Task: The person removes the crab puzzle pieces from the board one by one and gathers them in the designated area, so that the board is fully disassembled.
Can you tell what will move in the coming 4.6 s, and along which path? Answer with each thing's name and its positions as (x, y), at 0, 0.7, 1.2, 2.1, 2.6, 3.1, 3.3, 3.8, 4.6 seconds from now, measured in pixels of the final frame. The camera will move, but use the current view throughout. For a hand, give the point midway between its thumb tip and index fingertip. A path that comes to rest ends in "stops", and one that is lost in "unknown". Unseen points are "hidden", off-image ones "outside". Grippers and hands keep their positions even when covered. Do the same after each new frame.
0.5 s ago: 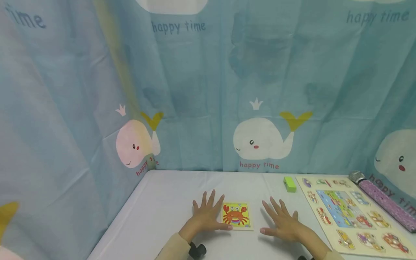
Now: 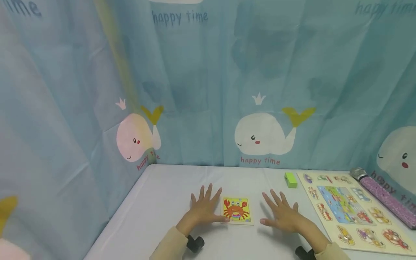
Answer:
puzzle piece with crab's left claw: (227, 203) (227, 203) (227, 203) (227, 199) (228, 198) (255, 194) (258, 198) stops
left hand: (221, 205) (227, 212) (228, 213) unknown
right hand: (259, 208) (229, 196) (224, 197) (222, 199) (227, 195) (253, 189) (256, 194) (256, 194) (228, 200)

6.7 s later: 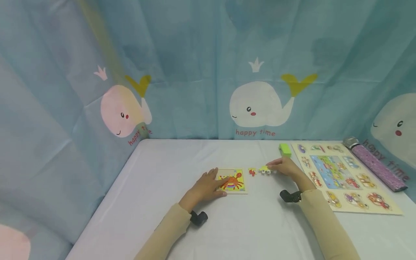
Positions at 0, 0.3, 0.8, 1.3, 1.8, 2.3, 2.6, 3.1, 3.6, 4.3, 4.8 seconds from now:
puzzle piece with crab's right claw: (239, 174) (239, 174) (239, 174) (239, 174) (238, 175) (240, 174) (260, 164) (279, 173) stops
right hand: (264, 168) (264, 169) (251, 167) (231, 176) (232, 177) (236, 169) (257, 161) (277, 170) unknown

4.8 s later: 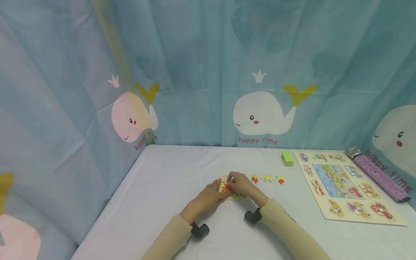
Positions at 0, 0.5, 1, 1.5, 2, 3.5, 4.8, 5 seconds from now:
puzzle piece with crab's left side: (226, 187) (226, 186) (231, 182) (258, 185) (257, 189) hidden (257, 189) (257, 189)
puzzle piece with crab's body: (235, 186) (235, 186) (235, 186) (235, 186) (235, 186) (235, 185) (256, 179) (268, 184)
right hand: (223, 185) (223, 184) (229, 179) (256, 184) (256, 188) (229, 184) (254, 178) (266, 182)

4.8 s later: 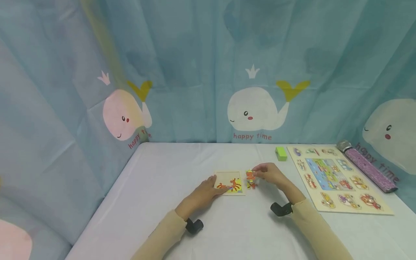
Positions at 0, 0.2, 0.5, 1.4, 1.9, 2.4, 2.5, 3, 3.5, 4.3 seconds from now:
puzzle piece with crab's body: (251, 176) (263, 180) (267, 186) hidden hidden hidden hidden hidden hidden hidden
left hand: (220, 193) (220, 193) (220, 193) (213, 186) stops
right hand: (249, 174) (261, 178) (265, 185) (233, 182) (231, 184) (233, 183) stops

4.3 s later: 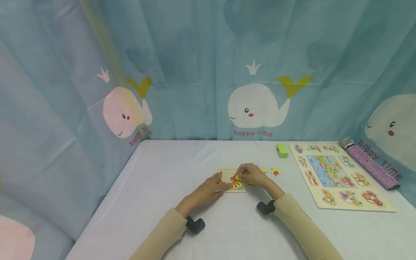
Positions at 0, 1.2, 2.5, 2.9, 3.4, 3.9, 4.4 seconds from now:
puzzle piece with crab's right side: (237, 178) (280, 183) stops
puzzle piece with crab's left legs: (221, 185) (221, 185) (221, 185) (221, 186) (221, 183) (223, 182) (250, 189)
left hand: (223, 191) (224, 190) (213, 186) (213, 187) unknown
right hand: (235, 178) (280, 180) (219, 184) (217, 185) (218, 184) (221, 184) (249, 190)

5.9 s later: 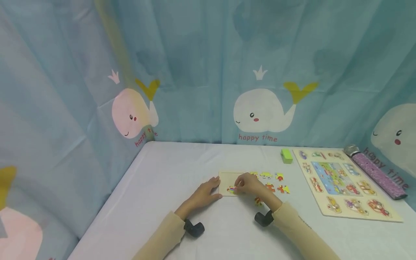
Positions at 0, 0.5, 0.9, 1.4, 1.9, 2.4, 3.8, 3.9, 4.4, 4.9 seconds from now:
puzzle piece with striped crab belly: (232, 188) (233, 189) (233, 189) (233, 189) (233, 189) (239, 186) (273, 201) (273, 201) hidden hidden
right hand: (232, 191) (231, 193) (231, 192) (230, 191) (231, 190) (239, 185) (251, 189) (244, 187) (236, 189) (238, 189)

